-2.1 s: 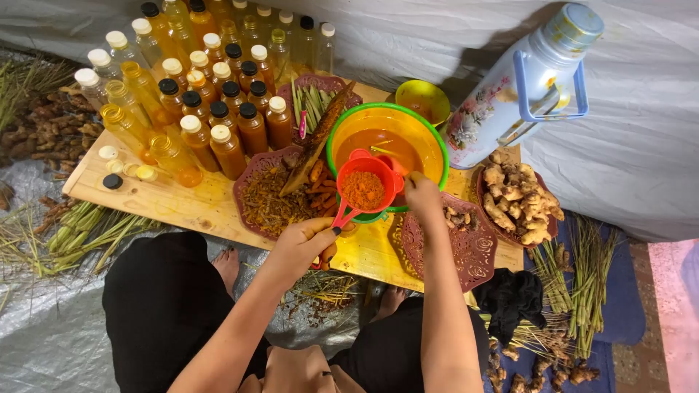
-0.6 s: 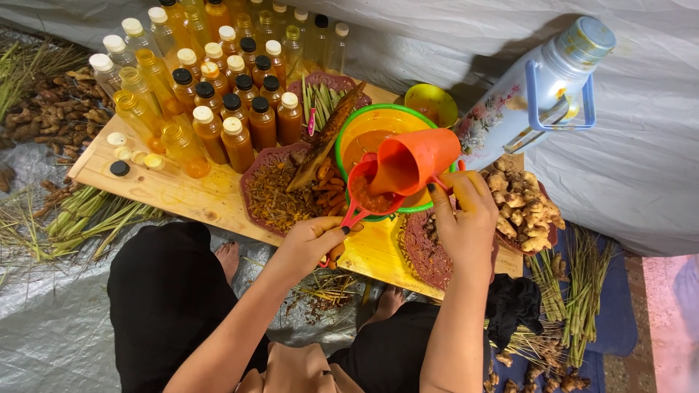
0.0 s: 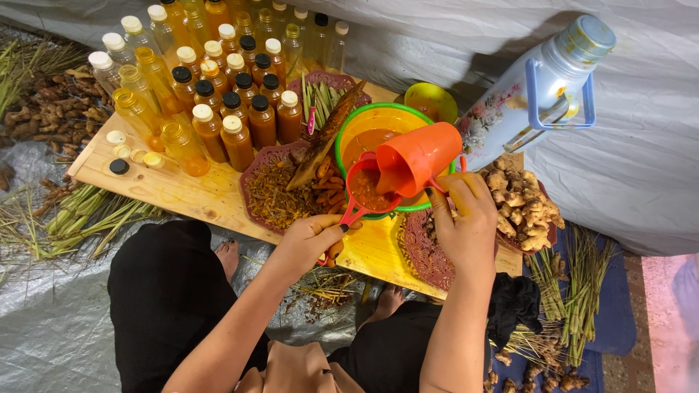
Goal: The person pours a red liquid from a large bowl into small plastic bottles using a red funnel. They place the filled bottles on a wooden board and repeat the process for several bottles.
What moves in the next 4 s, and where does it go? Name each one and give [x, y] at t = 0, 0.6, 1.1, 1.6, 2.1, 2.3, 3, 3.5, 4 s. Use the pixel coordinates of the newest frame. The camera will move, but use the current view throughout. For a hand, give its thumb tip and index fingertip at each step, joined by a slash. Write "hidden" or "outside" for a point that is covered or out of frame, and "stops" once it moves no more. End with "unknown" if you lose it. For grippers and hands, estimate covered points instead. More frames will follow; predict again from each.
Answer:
red plastic cup: [418, 158] [433, 141] [388, 149] [386, 148] [384, 148] [385, 148] [411, 175] [409, 160] [431, 150]
right hand: [431, 182]/[430, 185] [433, 180]/[437, 170] [388, 190]/[396, 176] [387, 190]/[394, 176] [388, 191]/[395, 175] [393, 187]/[395, 175] [413, 185]/[410, 186] [432, 175]/[426, 176] [464, 178]/[454, 180]

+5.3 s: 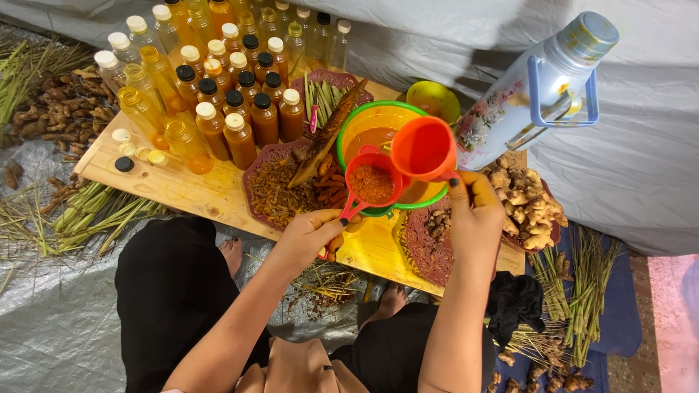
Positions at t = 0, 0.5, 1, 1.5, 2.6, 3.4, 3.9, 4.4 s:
red plastic strainer: [372, 182] [375, 182] [377, 180] [376, 179] [423, 146] [509, 248] [484, 249] [475, 240]
red plastic cup: [424, 150] [432, 157] [430, 153] [421, 155] [426, 180] [487, 258] [457, 256] [457, 250]
left hand: [341, 224]/[352, 216] [343, 224]/[354, 216] [345, 224]/[357, 215] [344, 222]/[355, 213] [392, 176]/[390, 176] [302, 197]/[303, 187] [252, 208]/[256, 193] [166, 171]/[150, 156]
right hand: [456, 179]/[447, 180] [426, 179]/[424, 178] [424, 180]/[421, 180] [423, 181]/[421, 180] [438, 177]/[435, 178] [506, 253]/[505, 255] [504, 267]/[501, 272] [503, 267]/[511, 264]

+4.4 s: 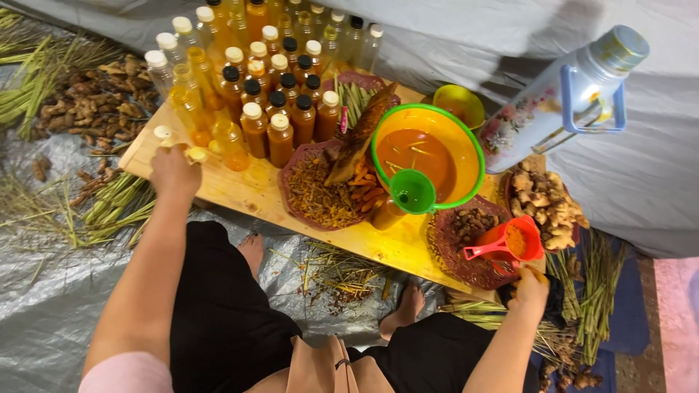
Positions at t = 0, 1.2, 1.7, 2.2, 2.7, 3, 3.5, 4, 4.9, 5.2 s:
green funnel: [412, 191] [415, 188] [467, 187] [545, 242] [530, 237] stops
small clear plastic bottle: [387, 215] [387, 215] [387, 215] [386, 202] [388, 201] [389, 201] [389, 208] [389, 207] [389, 213] [387, 200]
white bottle cap: hidden [188, 142] [334, 182] [399, 196] [402, 195] [403, 197] [402, 199] [401, 198] [407, 201] [411, 185]
left hand: [200, 164]/[185, 149] [191, 150]/[180, 143] [337, 194]/[337, 172] [410, 205]/[399, 187] [410, 203]/[396, 190] [407, 203]/[398, 191] [400, 213]/[397, 193] [400, 213]/[394, 192] [315, 182]/[290, 157] [249, 152]/[197, 128]
right hand: [522, 266]/[529, 264] [424, 217]/[422, 205] [467, 214]/[468, 214] [539, 257]/[548, 258] [517, 249]/[523, 249] [477, 229]/[479, 220] [403, 209]/[404, 192] [398, 206]/[409, 196] [397, 203]/[415, 199] [401, 188]/[416, 181]

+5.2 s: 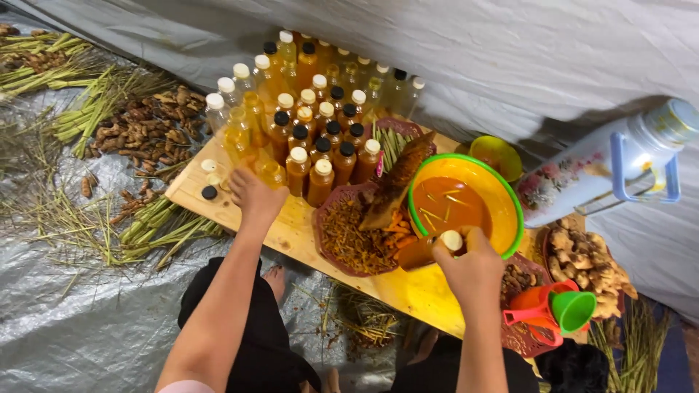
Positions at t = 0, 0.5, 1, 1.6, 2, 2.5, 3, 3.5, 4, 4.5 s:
green funnel: [573, 310] [573, 310] [573, 310] [573, 310] [573, 310] [573, 310] [573, 310] [577, 306] [586, 304] [485, 255]
small clear plastic bottle: [424, 252] [310, 126] [277, 150] [282, 156] stops
small clear plastic bottle: [270, 171] [273, 174] [252, 174] [263, 177] [321, 196] [432, 258] [434, 261] stops
white bottle cap: [450, 241] [343, 112] [277, 130] [281, 137] stops
left hand: [287, 188]/[242, 163] [286, 185]/[268, 163] [266, 185]/[247, 172] [275, 182]/[253, 161] [329, 190]/[314, 172] [438, 273]/[435, 247] [438, 275]/[437, 247] [435, 283]/[436, 244] stops
right hand: [439, 243]/[456, 237] [328, 117]/[347, 101] [267, 132]/[279, 122] [299, 133]/[302, 109] [505, 257]/[511, 247] [528, 348]/[539, 347] [549, 334]/[552, 341] [570, 329]/[560, 332] [587, 331]/[578, 338] [492, 287]/[484, 284]

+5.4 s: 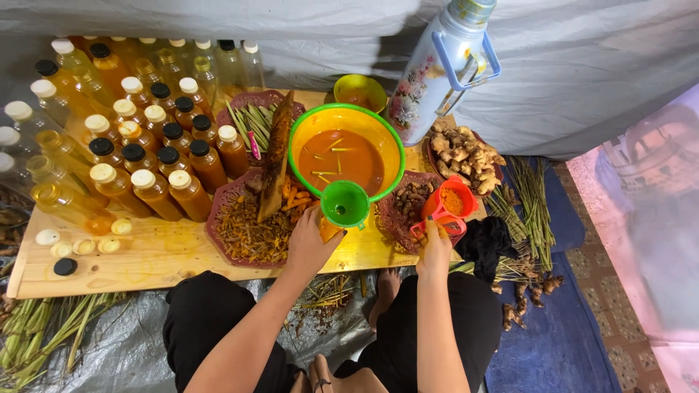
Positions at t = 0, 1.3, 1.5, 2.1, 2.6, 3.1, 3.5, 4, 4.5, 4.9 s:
red plastic strainer: [452, 201] [375, 152] [375, 161] [410, 139] [328, 221] [317, 192] [341, 197] [336, 200] stops
red plastic cup: [437, 212] [437, 212] [437, 212] [437, 212] [437, 212] [437, 212] [453, 182] [350, 173] [362, 156] [367, 145]
left hand: [341, 232]/[326, 208] [341, 232]/[327, 208] [341, 232]/[327, 208] [323, 245]/[319, 205] [366, 282]/[369, 257] [308, 239]/[326, 240] [324, 240]/[342, 242] [318, 246]/[330, 244] [316, 252]/[320, 233] [311, 256]/[315, 234]
right hand: [430, 218]/[432, 223] [398, 194]/[388, 171] [401, 199]/[389, 177] [419, 188]/[411, 178] [366, 277]/[360, 271] [450, 221]/[465, 213] [455, 197]/[454, 198] [363, 173]/[363, 177] [365, 167]/[365, 164] [361, 164]/[362, 162]

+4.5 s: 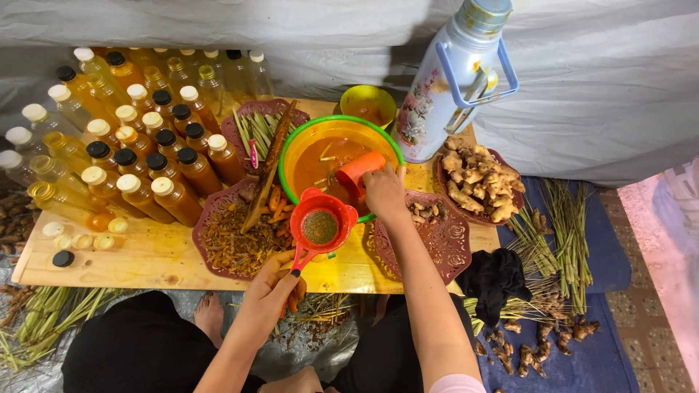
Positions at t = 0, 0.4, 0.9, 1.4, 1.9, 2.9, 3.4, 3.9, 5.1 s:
red plastic cup: [360, 175] [362, 165] [361, 179] [339, 181] [368, 167] [332, 213] [324, 217] [317, 219] [333, 176]
left hand: [294, 275]/[304, 255] [289, 279]/[299, 255] [290, 282]/[300, 258] [289, 280]/[300, 255] [295, 261]/[306, 247] [293, 259]/[304, 243] stops
right hand: [369, 185]/[370, 181] [361, 182]/[364, 180] [362, 187]/[364, 189] [364, 184]/[360, 190] [396, 174]/[395, 176] [379, 208]/[380, 212] [368, 212]/[369, 216] [363, 218]/[363, 220] [351, 209]/[357, 191]

